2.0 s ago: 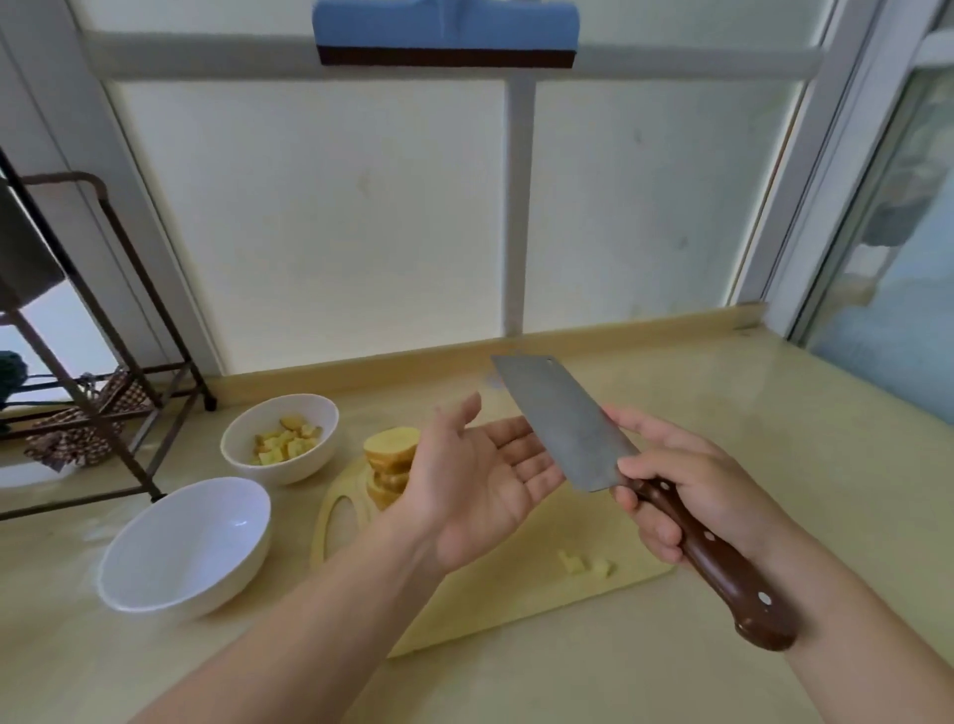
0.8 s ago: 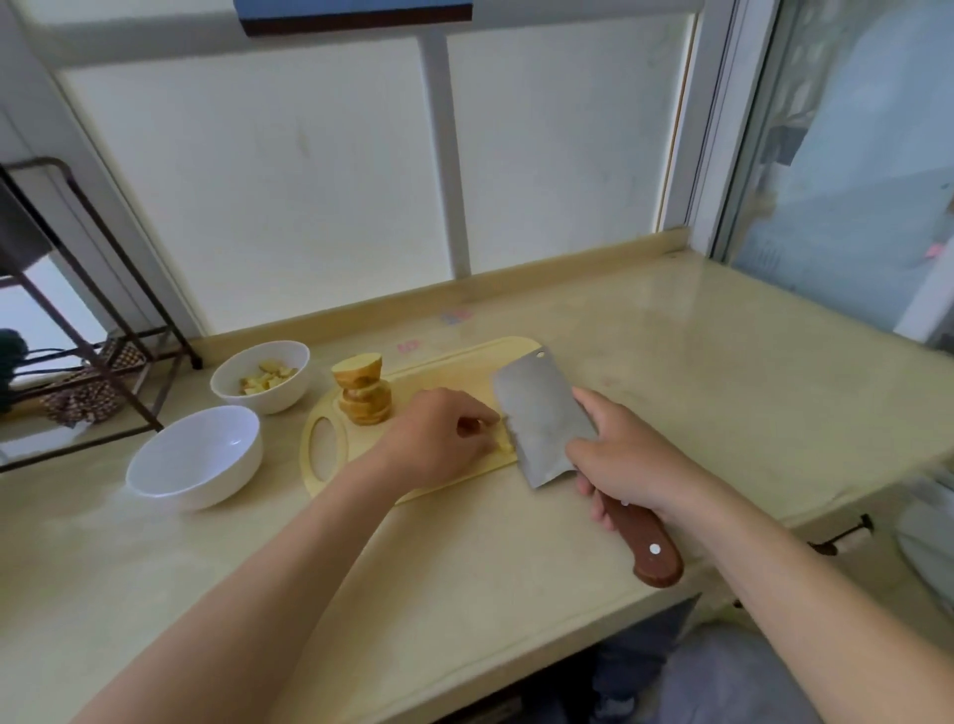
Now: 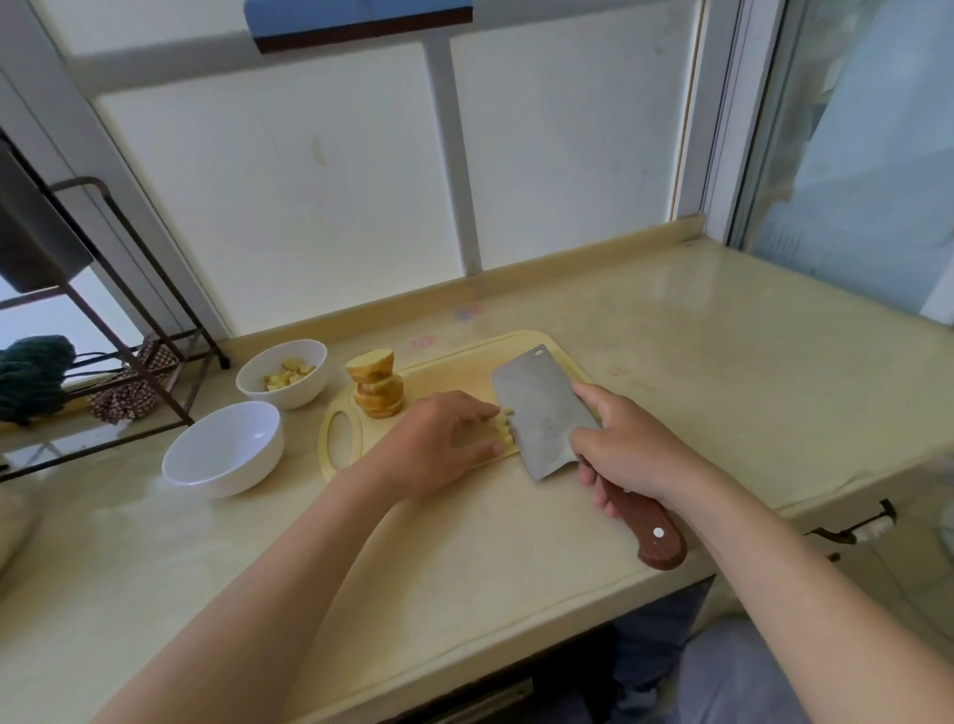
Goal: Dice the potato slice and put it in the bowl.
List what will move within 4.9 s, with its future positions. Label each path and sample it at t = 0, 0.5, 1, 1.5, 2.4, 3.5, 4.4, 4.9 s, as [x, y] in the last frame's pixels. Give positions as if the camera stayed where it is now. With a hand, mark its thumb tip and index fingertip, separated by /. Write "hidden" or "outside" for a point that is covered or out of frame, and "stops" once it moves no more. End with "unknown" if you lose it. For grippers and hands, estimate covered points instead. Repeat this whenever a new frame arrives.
cleaver with brown wooden handle: [566, 437] [567, 437] [565, 444] [568, 446] [566, 448] [309, 332] [341, 305] [383, 275]
small bunch of diced potato bits: [504, 427] [504, 427] [503, 429] [511, 423] [508, 424] [243, 329] hidden hidden
left hand: [498, 445]/[495, 408] [504, 436]/[497, 418] [506, 435]/[483, 434] [490, 411]/[496, 399] [488, 418]/[492, 420] [247, 324]/[247, 305] [271, 348]/[281, 341] [385, 367]/[379, 337]
right hand: [584, 440]/[549, 382] [582, 438]/[551, 379] [582, 446]/[554, 385] [583, 448]/[558, 384] [583, 447]/[554, 380] [313, 318]/[287, 284] [341, 289]/[324, 252] [394, 261]/[373, 247]

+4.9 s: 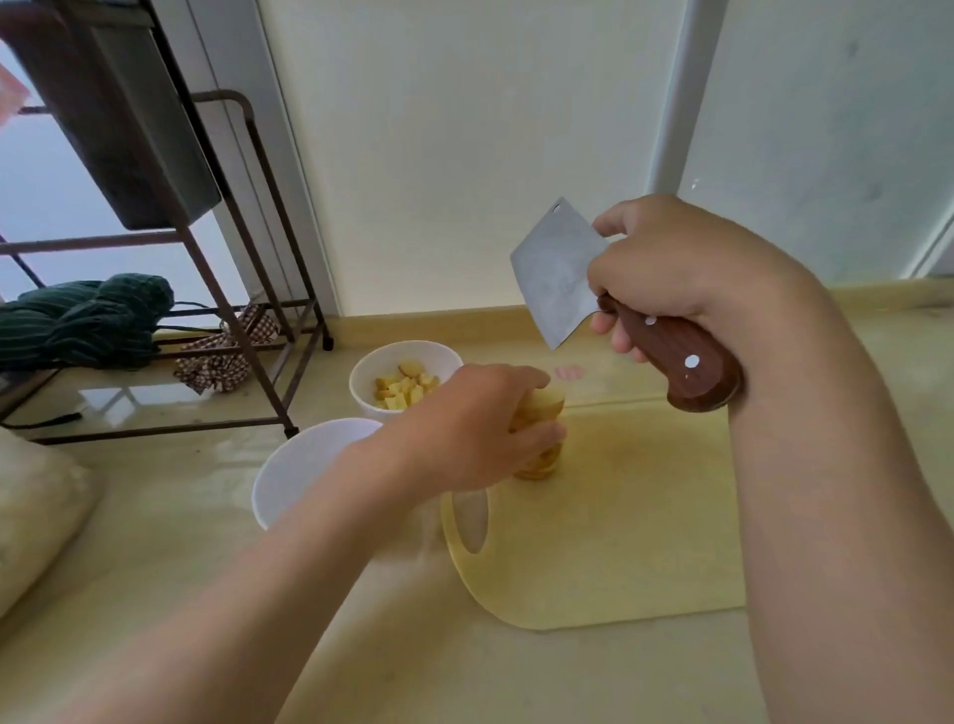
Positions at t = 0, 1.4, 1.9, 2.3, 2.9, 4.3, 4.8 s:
cleaver with brown wooden handle: [589, 296] [676, 280] [703, 271] [798, 271] [880, 512] [928, 560] [925, 559]
potato slice for dicing: hidden [556, 419] [596, 411] [692, 475] [733, 509] [750, 504] [750, 504]
round potato slice: [540, 405] [574, 421] stops
left hand: [560, 423]/[546, 372] [584, 424]/[568, 387] [607, 439]/[603, 381] [719, 500]/[680, 465] [714, 525]/[713, 495] [739, 505]/[751, 501] [737, 505]/[749, 502]
right hand: [614, 280]/[584, 252] [715, 262]/[673, 266] [745, 251]/[699, 252] [858, 248]/[793, 229] [909, 488]/[825, 383] [938, 545]/[839, 413] [934, 548]/[836, 416]

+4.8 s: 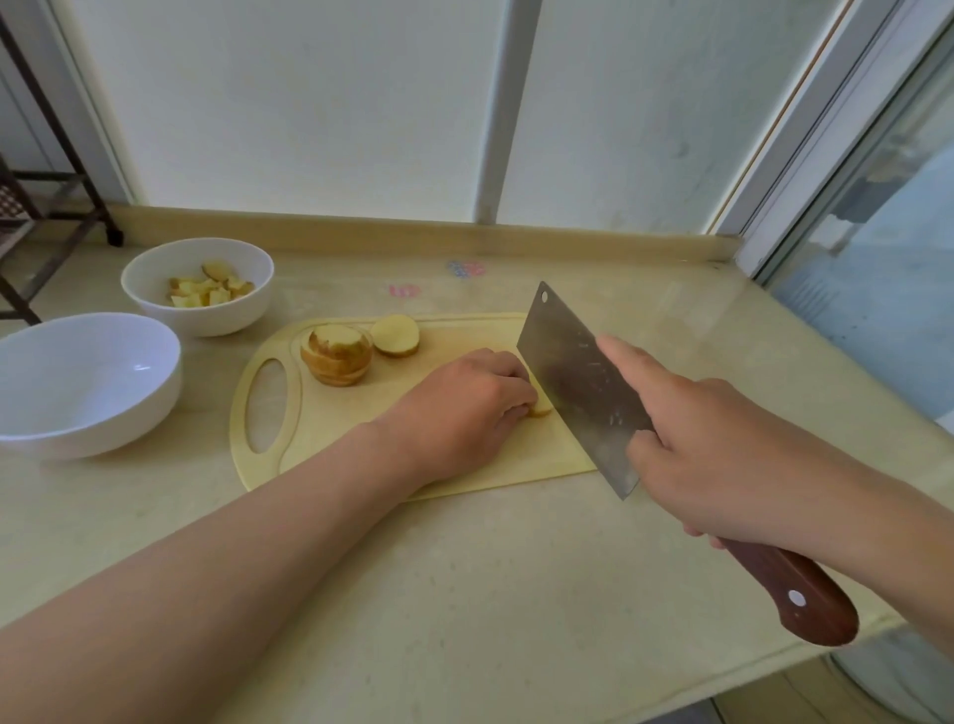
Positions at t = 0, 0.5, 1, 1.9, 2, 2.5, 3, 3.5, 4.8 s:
cleaver with brown wooden handle: [629, 433] [562, 373] [592, 403] [578, 378] [586, 387] [607, 420] [534, 366] [583, 389] [603, 374]
left hand: [521, 405]/[533, 403] [514, 404]/[520, 409] [515, 402]/[517, 408] [511, 398]/[508, 407] [505, 398]/[505, 408] [505, 397]/[502, 407] [501, 402]/[505, 402] [499, 382]/[501, 389] [488, 382]/[491, 388]
right hand: [635, 424]/[590, 321] [577, 371]/[542, 274] [603, 399]/[561, 298] [591, 378]/[556, 279] [599, 388]/[561, 284] [619, 416]/[567, 309] [550, 369]/[519, 271] [591, 386]/[550, 283] [617, 370]/[589, 283]

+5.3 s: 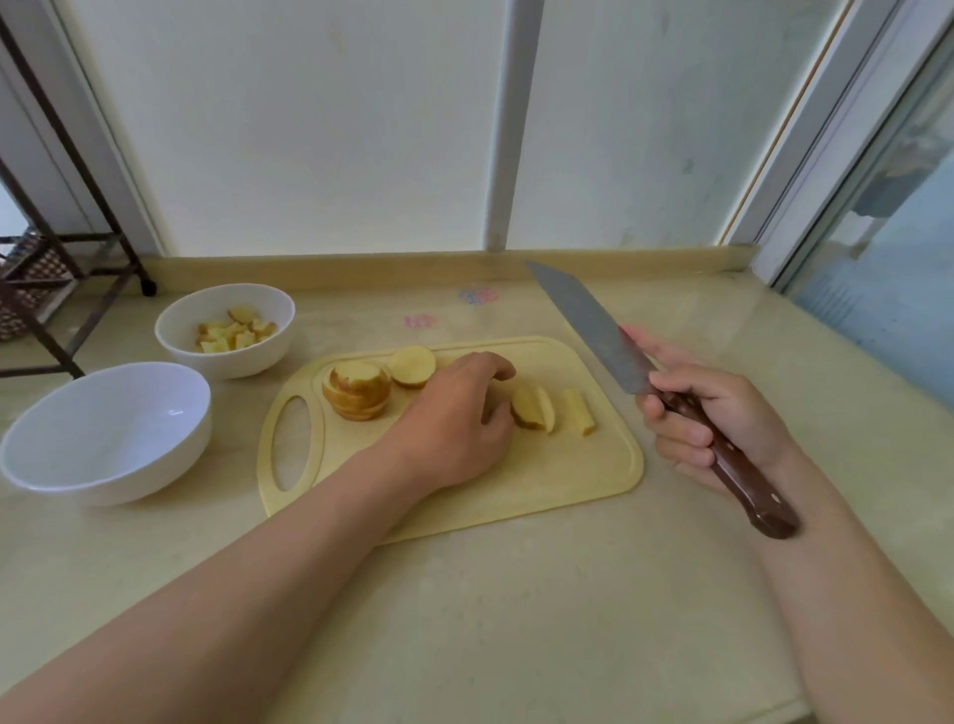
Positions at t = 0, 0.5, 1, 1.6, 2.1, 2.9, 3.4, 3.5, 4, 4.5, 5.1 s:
cleaver with brown wooden handle: [638, 382] [684, 368] [633, 388] [669, 365] [673, 379] [625, 423] [607, 406] [607, 404] [644, 447] [589, 432] [576, 434]
potato slice for dicing: [543, 409] [543, 409] [543, 409] [555, 416] [550, 413] [540, 414] [518, 418] [518, 417] [520, 420] [518, 429] [502, 445]
left hand: [506, 397]/[512, 363] [529, 409]/[538, 369] [550, 337]/[577, 335] [538, 399]/[574, 399] [525, 418]/[571, 376] [538, 432]/[539, 372] [535, 438]/[510, 379] [537, 438]/[507, 378] [524, 436]/[507, 365] [520, 439]/[496, 383] [521, 443]/[499, 401]
right hand: [649, 382]/[612, 330] [696, 376]/[636, 323] [639, 388]/[602, 337] [668, 369]/[655, 328] [679, 382]/[670, 325] [646, 420]/[597, 327] [623, 393]/[555, 317] [620, 393]/[550, 316] [655, 427]/[608, 337] [606, 429]/[563, 333] [587, 426]/[548, 333]

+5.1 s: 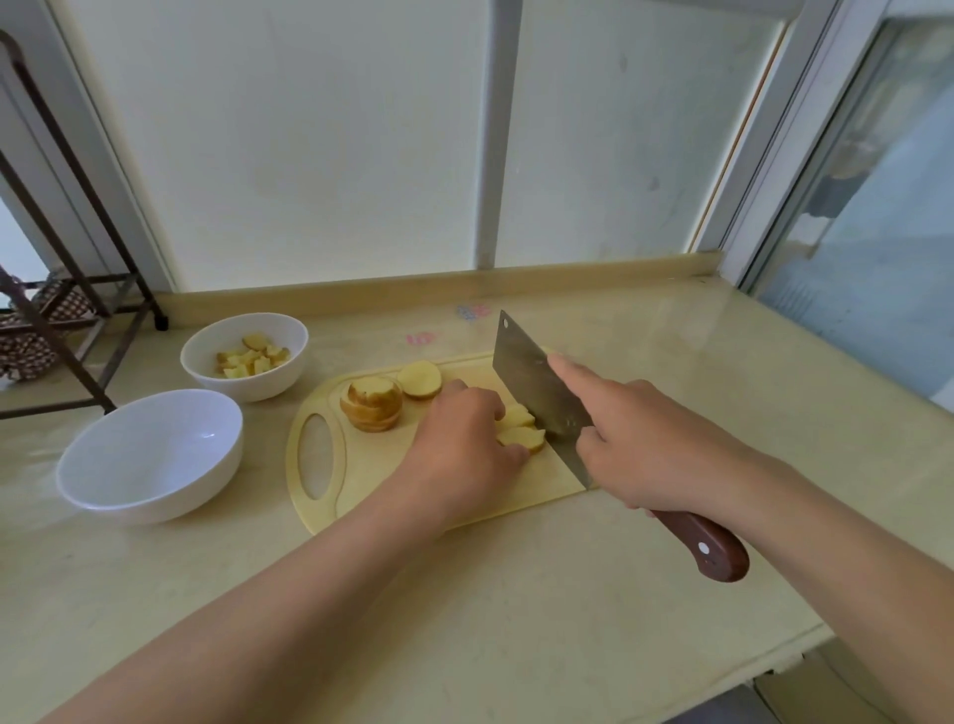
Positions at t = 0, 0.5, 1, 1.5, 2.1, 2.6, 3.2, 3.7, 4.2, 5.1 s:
cleaver with brown wooden handle: [577, 427] [588, 431] [594, 453] [560, 410] [571, 448] [524, 400] [627, 461] [573, 466] [572, 468] [588, 449]
potato slice for dicing: [520, 428] [520, 428] [520, 428] [520, 428] [520, 428] [520, 428] [520, 428] [506, 431] [506, 430] [530, 401]
single small potato cube: hidden hidden hidden hidden hidden hidden [522, 456] [519, 455] [518, 455] [567, 504]
left hand: [527, 441]/[503, 405] [513, 447]/[516, 440] [513, 447]/[513, 445] [502, 446]/[497, 446] [493, 444]/[495, 449] [484, 433]/[480, 438] [503, 451]/[493, 375] [513, 450]/[502, 371] [506, 452]/[498, 400] [485, 382]/[493, 352]
right hand: [587, 419]/[545, 339] [605, 421]/[546, 339] [605, 441]/[541, 365] [574, 403]/[528, 322] [581, 439]/[519, 355] [542, 395]/[505, 307] [647, 462]/[627, 385] [589, 474]/[560, 397] [587, 476]/[564, 402] [598, 450]/[586, 391]

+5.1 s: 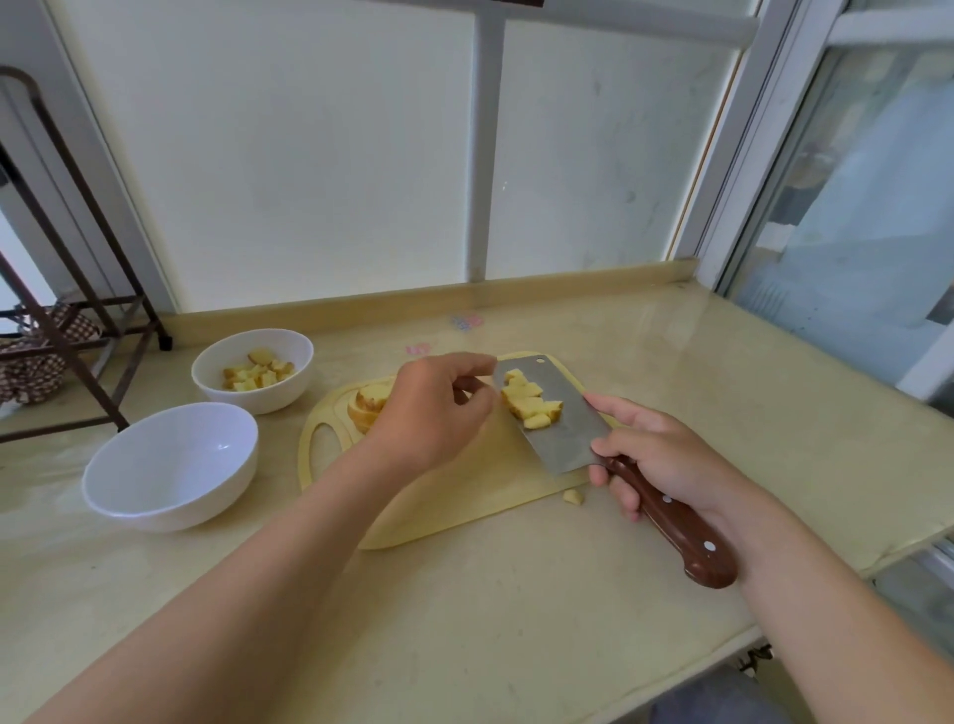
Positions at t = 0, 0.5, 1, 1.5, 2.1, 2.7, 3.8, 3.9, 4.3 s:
cleaver with brown wooden handle: [586, 445] [409, 349] [315, 351] [347, 332] [438, 277] [607, 412] [592, 423] [575, 419] [529, 407]
potato slice for dicing: [529, 402] [349, 324] [312, 349] [280, 370] stops
left hand: [487, 385]/[493, 357] [352, 309]/[330, 257] [301, 330]/[321, 316] [257, 337]/[273, 333] [303, 313]/[318, 320] [578, 500]/[572, 501] [271, 381]/[274, 390] [274, 403]/[275, 417] [288, 430]/[297, 425]
right hand: [595, 444]/[581, 391] [418, 343]/[389, 309] [328, 336]/[291, 322] [358, 317]/[321, 299] [437, 265]/[414, 216] [627, 418]/[620, 361] [611, 429]/[590, 368] [593, 422]/[570, 363] [549, 407]/[523, 354]

